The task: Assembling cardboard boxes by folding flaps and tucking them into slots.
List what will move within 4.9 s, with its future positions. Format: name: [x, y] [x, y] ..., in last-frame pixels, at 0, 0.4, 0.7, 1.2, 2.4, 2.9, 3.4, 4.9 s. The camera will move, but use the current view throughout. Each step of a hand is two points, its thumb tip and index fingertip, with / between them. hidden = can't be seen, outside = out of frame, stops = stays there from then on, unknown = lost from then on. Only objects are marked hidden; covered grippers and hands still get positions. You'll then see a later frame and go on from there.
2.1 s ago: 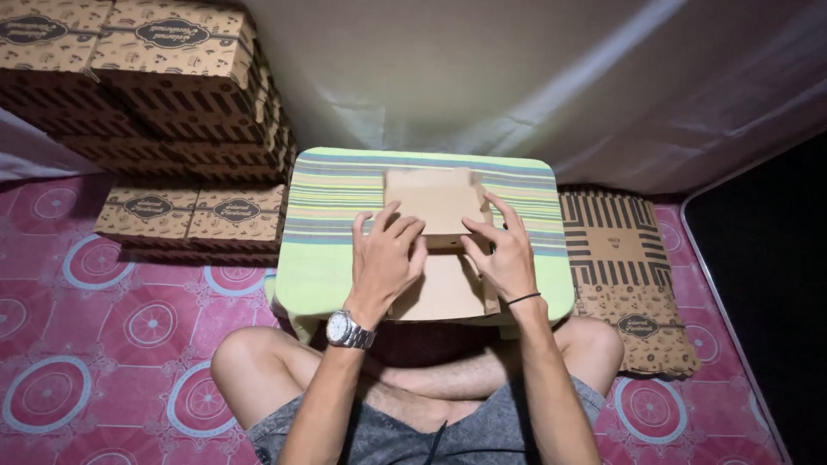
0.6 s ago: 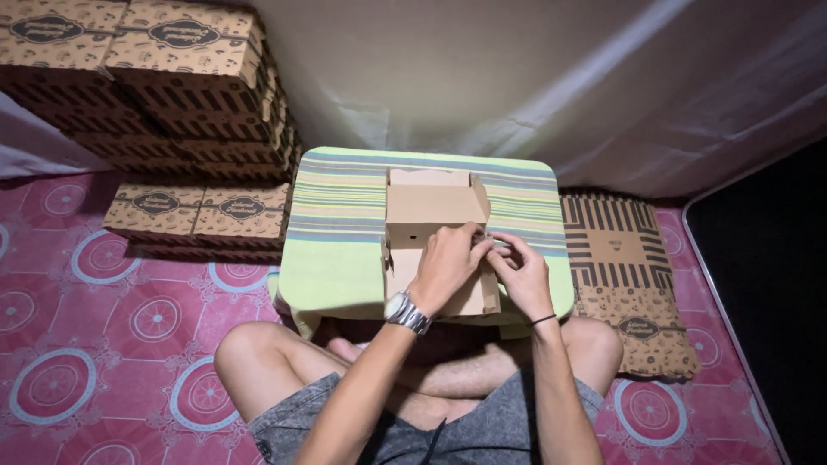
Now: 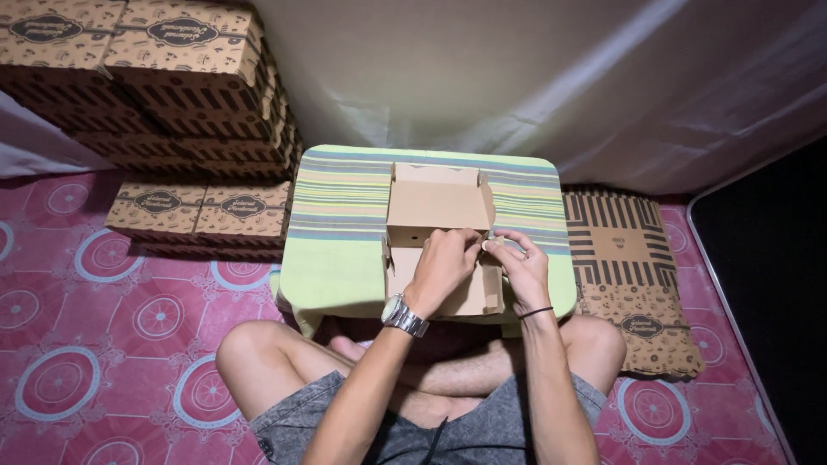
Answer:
left hand: [477, 245]/[483, 241] [480, 249]/[487, 241] [478, 239]/[487, 245] [485, 245]/[487, 244] [479, 251]/[483, 241] [480, 249]/[481, 254] [478, 246]/[481, 257] [394, 237]/[391, 233]
right hand: [489, 245]/[497, 230] [492, 245]/[500, 233] [491, 245]/[500, 232] [497, 247]/[503, 233] [499, 246]/[507, 232] [491, 248]/[504, 231] [484, 247]/[493, 252] [491, 248]/[504, 236]

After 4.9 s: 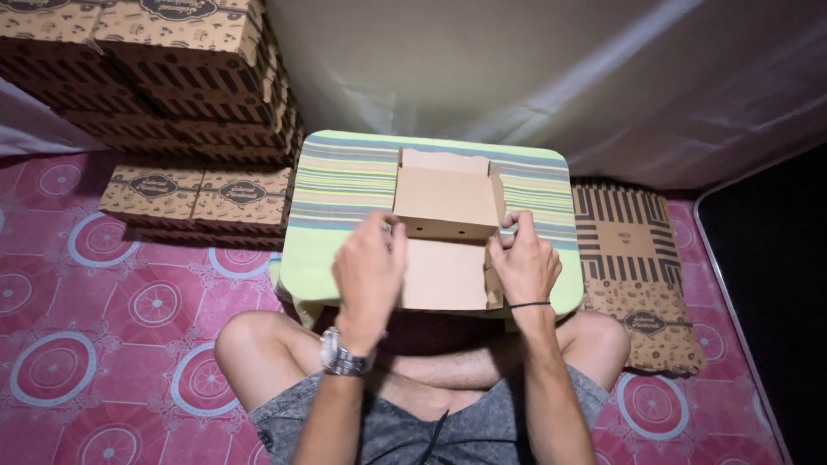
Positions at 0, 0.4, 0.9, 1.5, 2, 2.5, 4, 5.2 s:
left hand: [398, 227]/[395, 224] [400, 240]/[378, 218] [394, 239]/[390, 215] [404, 236]/[391, 220] [387, 235]/[388, 238] [401, 229]/[395, 237] [401, 228]/[397, 230] [392, 224]/[391, 229]
right hand: [495, 241]/[509, 229] [493, 240]/[513, 226] [499, 238]/[516, 221] [482, 232]/[501, 201] [403, 222]/[401, 220] [409, 225]/[400, 231] [405, 234]/[403, 228] [405, 238]/[406, 231]

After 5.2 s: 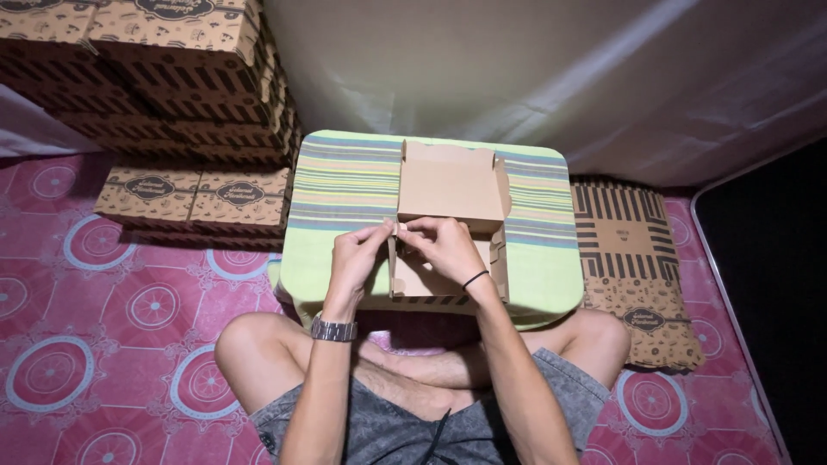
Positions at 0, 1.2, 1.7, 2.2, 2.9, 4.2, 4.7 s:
brown cardboard box with patterned lid: [448, 226] [448, 227] [449, 228] [448, 227] [446, 224] [450, 247] [452, 247]
left hand: [391, 224]/[389, 229] [391, 229]/[389, 235] [391, 233]/[390, 228] [387, 234]/[390, 229] [390, 237]/[385, 216] [385, 214]/[385, 185] [407, 226]/[401, 205]
right hand: [404, 239]/[404, 231] [423, 244]/[422, 239] [495, 237]/[501, 237] [495, 239]/[496, 242] [498, 237]/[496, 237] [529, 216]/[547, 197] [505, 228]/[524, 203]

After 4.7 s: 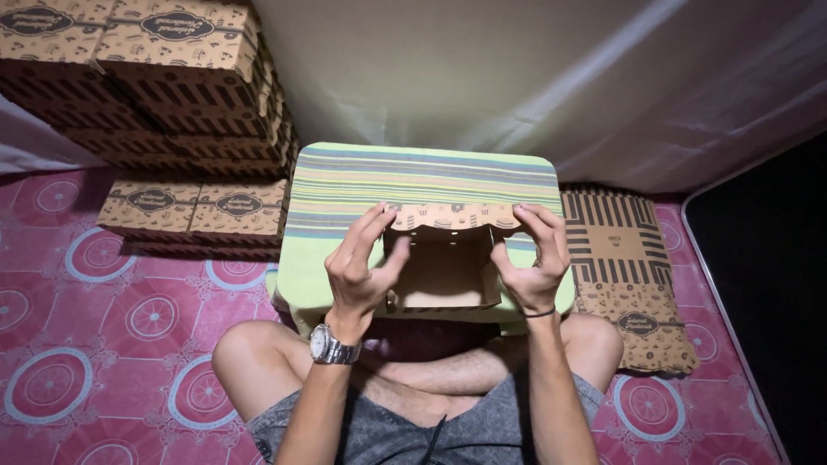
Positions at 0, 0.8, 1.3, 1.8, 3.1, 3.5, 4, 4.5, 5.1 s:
brown cardboard box with patterned lid: [447, 252] [447, 257] [448, 258] [443, 256] [428, 248] [426, 254] [425, 255] [423, 254] [440, 250]
left hand: [403, 232]/[396, 211] [381, 234]/[388, 223] [389, 230]/[396, 224] [466, 271]/[459, 269] [488, 230]/[493, 229] [479, 232]/[482, 238] [482, 237]/[481, 229] [494, 230]/[489, 228] [465, 251]/[468, 247]
right hand: [498, 232]/[515, 208] [521, 227]/[525, 219] [521, 226]/[524, 224] [501, 216]/[518, 210] [495, 227]/[497, 222] [498, 224]/[496, 216] [503, 224]/[495, 216] [498, 234]/[499, 225] [527, 214]/[531, 209]

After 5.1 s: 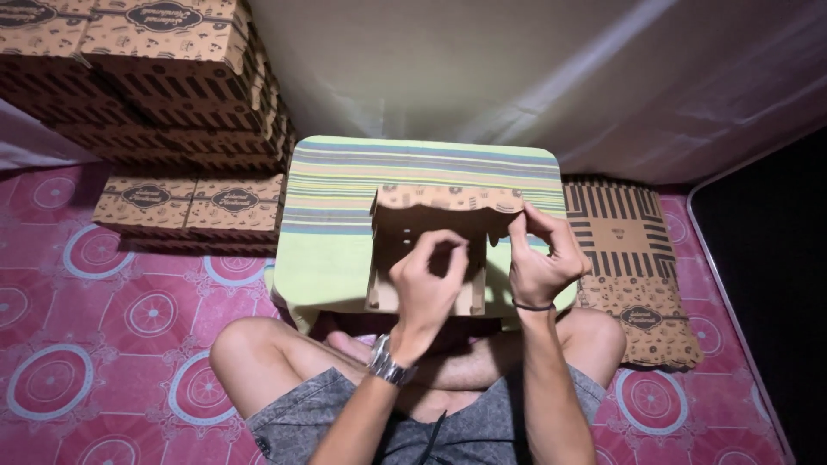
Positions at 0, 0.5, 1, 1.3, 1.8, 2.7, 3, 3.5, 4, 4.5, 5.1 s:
left hand: [461, 246]/[464, 242] [376, 203]/[375, 191] [380, 214]/[383, 201] [390, 213]/[384, 198] [383, 209]/[379, 195] [393, 206]/[379, 187] [389, 205]/[376, 189] [395, 217]/[386, 205] [391, 210]/[389, 206] [375, 205]/[367, 185] [368, 201]/[372, 180]
right hand: [523, 208]/[528, 202] [518, 204]/[527, 190] [507, 206]/[551, 178] [417, 233]/[410, 225] [405, 210]/[405, 206] [411, 209]/[402, 208] [398, 214]/[399, 206] [400, 217]/[406, 206] [413, 217]/[409, 210] [513, 196]/[520, 193] [512, 198]/[511, 191]

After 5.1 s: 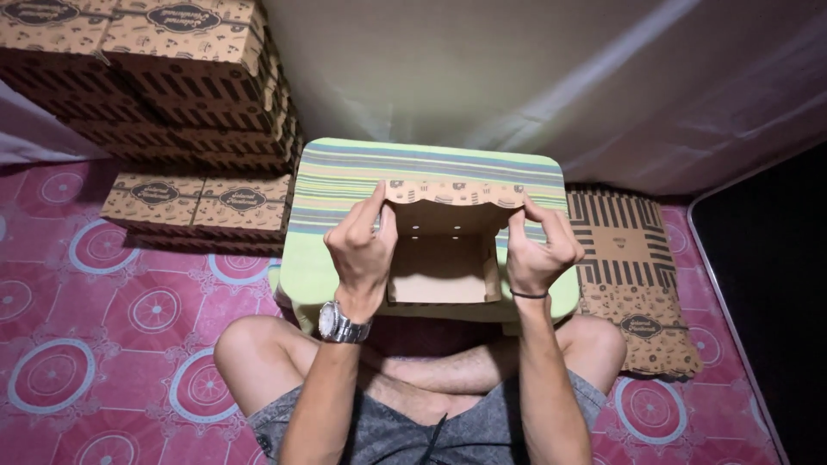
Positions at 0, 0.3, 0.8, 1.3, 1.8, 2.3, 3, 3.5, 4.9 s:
brown cardboard box with patterned lid: [447, 240] [449, 240] [446, 241] [436, 259] [445, 253] [441, 249] [443, 247] [442, 255] [450, 251]
left hand: [382, 202]/[386, 182] [391, 203]/[388, 180] [386, 205]/[390, 178] [378, 288]/[383, 262] [379, 226]/[382, 200] [388, 226]/[372, 202] [386, 217]/[378, 195] [383, 241]/[388, 204] [374, 241]/[385, 209]
right hand: [522, 204]/[521, 196] [523, 205]/[524, 181] [522, 211]/[524, 178] [495, 295]/[492, 272] [512, 230]/[508, 206] [519, 222]/[514, 202] [518, 224]/[515, 202] [505, 263]/[505, 233] [517, 216]/[507, 207]

